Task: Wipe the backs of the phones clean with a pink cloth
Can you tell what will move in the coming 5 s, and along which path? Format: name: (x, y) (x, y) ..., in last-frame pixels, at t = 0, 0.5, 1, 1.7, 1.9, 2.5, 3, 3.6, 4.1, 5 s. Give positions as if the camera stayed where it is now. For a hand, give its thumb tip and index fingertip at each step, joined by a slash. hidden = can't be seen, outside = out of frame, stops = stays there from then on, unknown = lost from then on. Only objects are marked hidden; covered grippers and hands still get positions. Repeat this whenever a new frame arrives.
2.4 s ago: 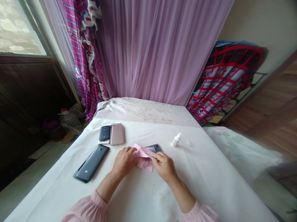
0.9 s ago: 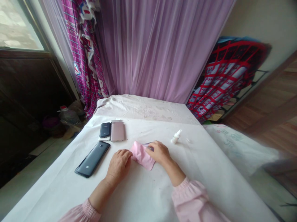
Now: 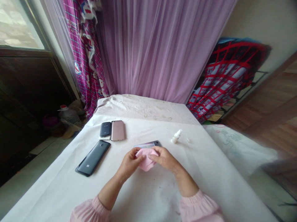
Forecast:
pink cloth: (147, 158) (147, 155) (147, 159) (146, 154) (154, 149) (150, 144) (137, 148) (152, 143) (139, 147) (148, 144)
lavender-grey phone with white sticker: (148, 146) (148, 146) (148, 146) (148, 146) (148, 146) (142, 147) (144, 145) (143, 147) (148, 146) (149, 146)
left hand: (146, 155)/(145, 153) (144, 153)/(143, 145) (145, 156)/(142, 158) (143, 153)/(144, 159) (136, 155)/(135, 150) (137, 159)/(135, 146) (138, 159)/(135, 146) (137, 158)/(134, 146) stops
right hand: (150, 154)/(149, 150) (151, 154)/(150, 146) (148, 155)/(146, 156) (148, 158)/(143, 151) (154, 150)/(150, 146) (152, 144)/(148, 142) (140, 146)/(135, 145) (155, 143)/(150, 142) (141, 145)/(137, 146) (150, 144)/(148, 145)

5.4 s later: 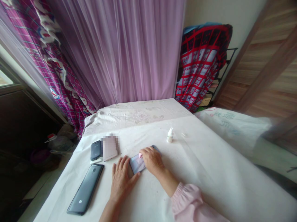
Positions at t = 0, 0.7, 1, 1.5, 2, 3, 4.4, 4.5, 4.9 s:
pink cloth: (141, 155) (134, 159) (137, 158) (148, 153) (138, 157) (146, 153) (149, 148) (150, 148) (152, 150)
right hand: (143, 154)/(140, 155) (135, 158)/(133, 158) (138, 157)/(136, 158) (149, 152)/(148, 153) (140, 156)/(138, 158) (147, 153)/(146, 154) (152, 149)/(148, 148) (152, 149)/(148, 147) (154, 151)/(150, 150)

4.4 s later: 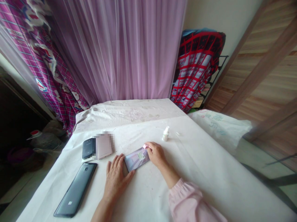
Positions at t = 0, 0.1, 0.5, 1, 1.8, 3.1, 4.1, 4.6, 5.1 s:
pink cloth: (145, 146) (146, 146) (148, 148) (141, 168) (138, 154) (138, 164) (134, 148) (135, 154) (137, 165)
lavender-grey phone with white sticker: (138, 158) (138, 158) (139, 157) (133, 165) (132, 164) hidden (133, 164) stops
left hand: (130, 169)/(125, 157) (130, 169)/(125, 157) (128, 166)/(123, 157) (121, 162)/(122, 155) (134, 179)/(127, 157) unknown
right hand: (148, 147)/(144, 146) (148, 147)/(144, 146) (150, 149)/(146, 148) (142, 169)/(137, 170) (141, 154)/(136, 154) (140, 163)/(138, 165) (135, 148)/(133, 149) (138, 154)/(134, 155) (139, 165)/(136, 166)

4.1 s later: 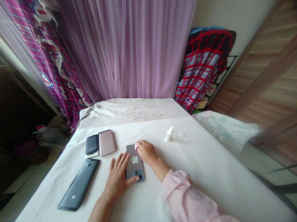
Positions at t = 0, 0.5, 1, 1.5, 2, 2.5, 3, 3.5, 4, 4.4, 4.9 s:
pink cloth: (136, 147) (138, 153) (139, 163) (141, 171) (141, 168) (140, 163) (142, 169) (139, 162) (140, 166) (140, 171) (139, 165)
right hand: (138, 147)/(136, 147) (140, 153)/(137, 153) (142, 164)/(139, 164) (143, 172)/(140, 173) (144, 169)/(140, 169) (144, 164)/(139, 164) (144, 171)/(141, 171) (143, 163)/(138, 162) (143, 167)/(139, 166) (142, 172)/(139, 172) (142, 166)/(136, 165)

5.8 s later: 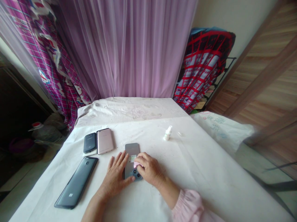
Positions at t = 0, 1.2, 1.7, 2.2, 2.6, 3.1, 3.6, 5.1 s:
pink cloth: (137, 164) (137, 164) (139, 168) (138, 166) (136, 162) (139, 169) (138, 165) (137, 156)
right hand: (140, 165)/(134, 163) (140, 164)/(134, 163) (141, 170)/(136, 171) (140, 168)/(134, 167) (140, 163)/(133, 162) (141, 170)/(137, 173) (140, 167)/(134, 166) (139, 157)/(133, 154)

